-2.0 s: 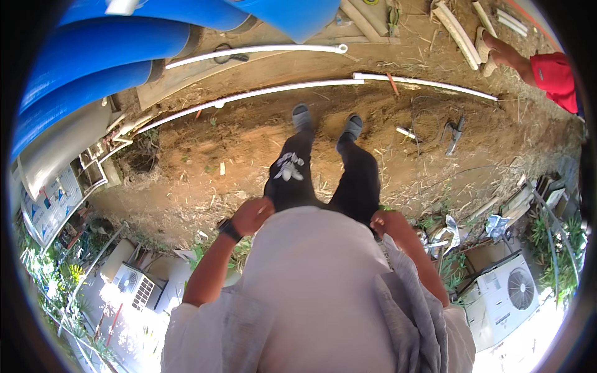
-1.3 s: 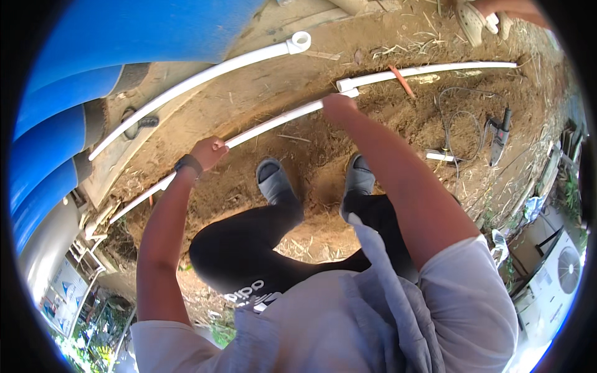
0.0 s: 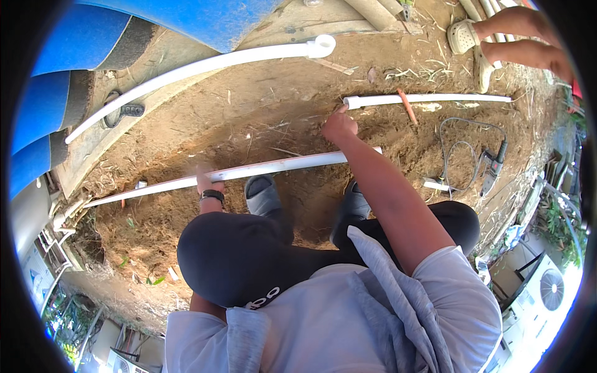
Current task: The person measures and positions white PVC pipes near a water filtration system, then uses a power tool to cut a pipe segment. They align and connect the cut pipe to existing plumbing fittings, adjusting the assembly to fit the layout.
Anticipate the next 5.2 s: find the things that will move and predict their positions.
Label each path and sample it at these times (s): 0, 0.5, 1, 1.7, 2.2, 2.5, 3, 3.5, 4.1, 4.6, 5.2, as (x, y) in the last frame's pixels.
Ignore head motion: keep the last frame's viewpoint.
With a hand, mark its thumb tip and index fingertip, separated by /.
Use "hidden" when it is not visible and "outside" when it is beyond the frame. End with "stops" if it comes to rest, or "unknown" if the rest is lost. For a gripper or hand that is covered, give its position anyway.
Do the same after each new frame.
long white PVC pipe with tee fitting: (233, 173) (233, 173) (231, 172) (192, 171) (182, 181) (180, 182) (147, 175) (185, 149) (187, 155) (185, 184) (182, 183)
left hand: (199, 164)/(204, 169) (195, 164)/(201, 169) (194, 164)/(202, 164) (199, 153)/(208, 158) (191, 163)/(205, 162) (190, 159)/(203, 159) (154, 151)/(166, 150) (141, 154)/(151, 153) (142, 155)/(151, 158) (139, 180)/(151, 183) (141, 177)/(150, 181)
right hand: (328, 127)/(348, 106) (315, 119)/(321, 124) (322, 118)/(348, 106) (330, 161)/(327, 146) (345, 148)/(339, 134) (351, 134)/(344, 119) (311, 132)/(306, 121) (300, 121)/(302, 106) (292, 133)/(298, 123) (337, 105)/(344, 103) (336, 97)/(339, 100)

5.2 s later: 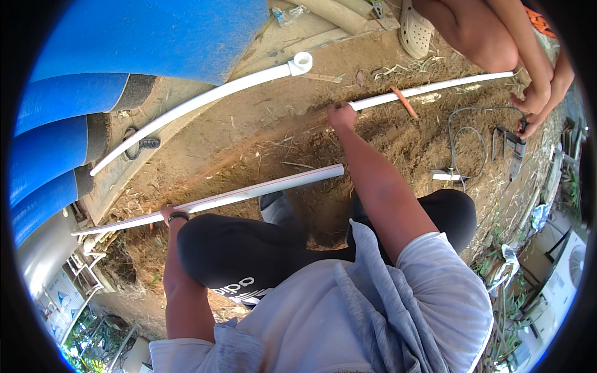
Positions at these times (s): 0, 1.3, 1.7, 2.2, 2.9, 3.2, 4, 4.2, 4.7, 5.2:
long white PVC pipe with tee fitting: (203, 204) (203, 197) (200, 184) (211, 173) (202, 176) stops
left hand: (164, 202)/(172, 204) (158, 204)/(163, 207) (159, 194)/(166, 194) (159, 188)/(166, 186) (153, 186)/(162, 187) (158, 186)/(163, 189) (161, 190)/(167, 192) (159, 190)/(166, 190) (157, 190)/(163, 192) (155, 188)/(159, 191)
right hand: (331, 105)/(336, 107) (274, 164)/(286, 160) (278, 149)/(278, 135) (283, 146)/(285, 137) (288, 148)/(290, 138) (287, 145)/(289, 136) (286, 143)/(286, 133) (286, 138)/(286, 131) (287, 138)/(288, 134) (281, 140)/(280, 136)

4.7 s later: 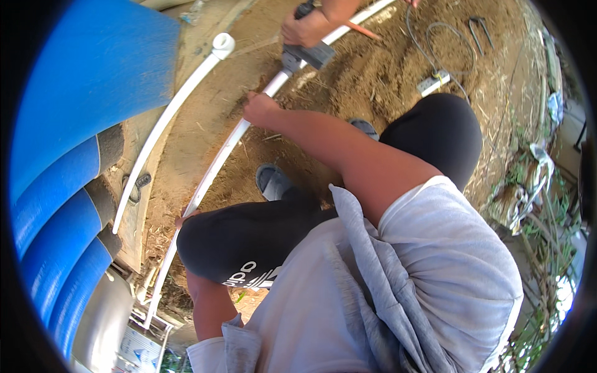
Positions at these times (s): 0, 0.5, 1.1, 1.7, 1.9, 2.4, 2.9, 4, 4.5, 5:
long white PVC pipe with tee fitting: (201, 190) (201, 190) (199, 193) (199, 192) (199, 191) (203, 188) (213, 182) (210, 185) (206, 193) (213, 177)
right hand: (256, 116)/(257, 112) (252, 121)/(250, 118) (255, 120)/(255, 117) (256, 116)/(258, 113) (256, 117)/(256, 115) (265, 112)/(261, 106) (262, 115)/(258, 110) (265, 111)/(259, 105) (274, 98)/(270, 93) (267, 108)/(263, 102)

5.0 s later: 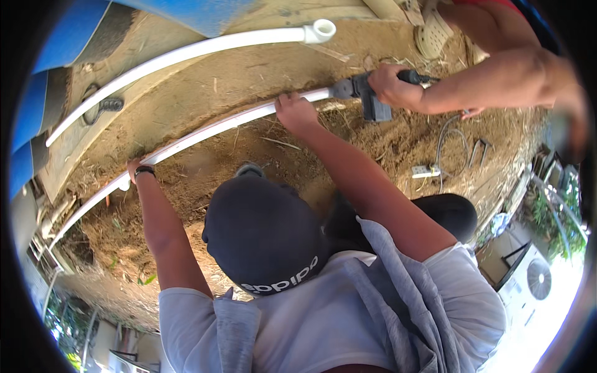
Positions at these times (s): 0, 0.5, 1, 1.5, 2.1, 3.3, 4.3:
long white PVC pipe with tee fitting: (177, 146) (176, 143) (166, 145) (166, 140) (173, 146) stops
left hand: (136, 170)/(137, 163) (121, 163)/(127, 159) (131, 168)/(126, 166) (123, 155)/(121, 157) (120, 163)/(122, 163) (113, 175)/(126, 174) (104, 168)/(116, 172)
right hand: (281, 112)/(280, 103) (282, 116)/(282, 107) (363, 123)/(392, 114) (372, 124)/(388, 103) (366, 125)/(386, 121) (370, 129)/(387, 123) (370, 131)/(386, 123)

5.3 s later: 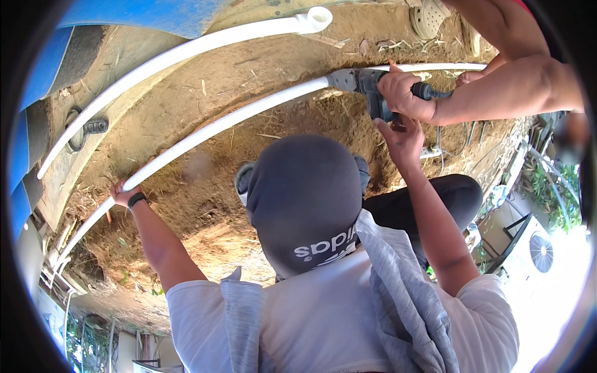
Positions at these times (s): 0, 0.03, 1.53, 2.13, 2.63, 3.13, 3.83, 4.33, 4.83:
left hand: (111, 183)/(116, 193) (111, 183)/(117, 193) (105, 186)/(118, 186) (107, 179)/(120, 178) (110, 178)/(118, 182) (110, 179)/(120, 184) (109, 180)/(121, 175) stops
right hand: (379, 123)/(394, 113) (379, 123)/(394, 113) (265, 110)/(264, 102) (267, 110)/(266, 102) (302, 147)/(306, 144) (321, 155)/(330, 153) (297, 86)/(294, 92) (295, 83)/(291, 89) (295, 83)/(291, 88)

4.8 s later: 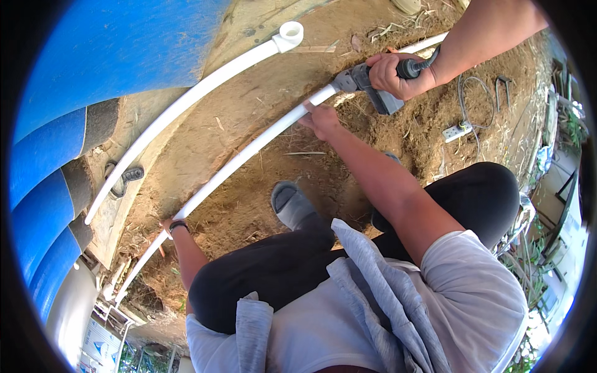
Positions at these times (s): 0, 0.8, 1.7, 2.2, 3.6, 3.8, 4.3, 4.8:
long white PVC pipe with tee fitting: (205, 190) (202, 206) (209, 194) (211, 196) (213, 193) (212, 192) (212, 190) (210, 186)
left hand: (160, 219)/(169, 216) (156, 243)/(164, 235) (161, 232)/(167, 226) (164, 231)/(169, 223) (167, 227)/(172, 220) (167, 225)/(172, 219) (166, 223)/(171, 217) (156, 225)/(160, 220)
right hand: (305, 101)/(304, 108) (291, 118)/(289, 122) (300, 111)/(300, 115) (300, 110)/(299, 115) (310, 100)/(310, 105) (311, 100)/(309, 106) stops

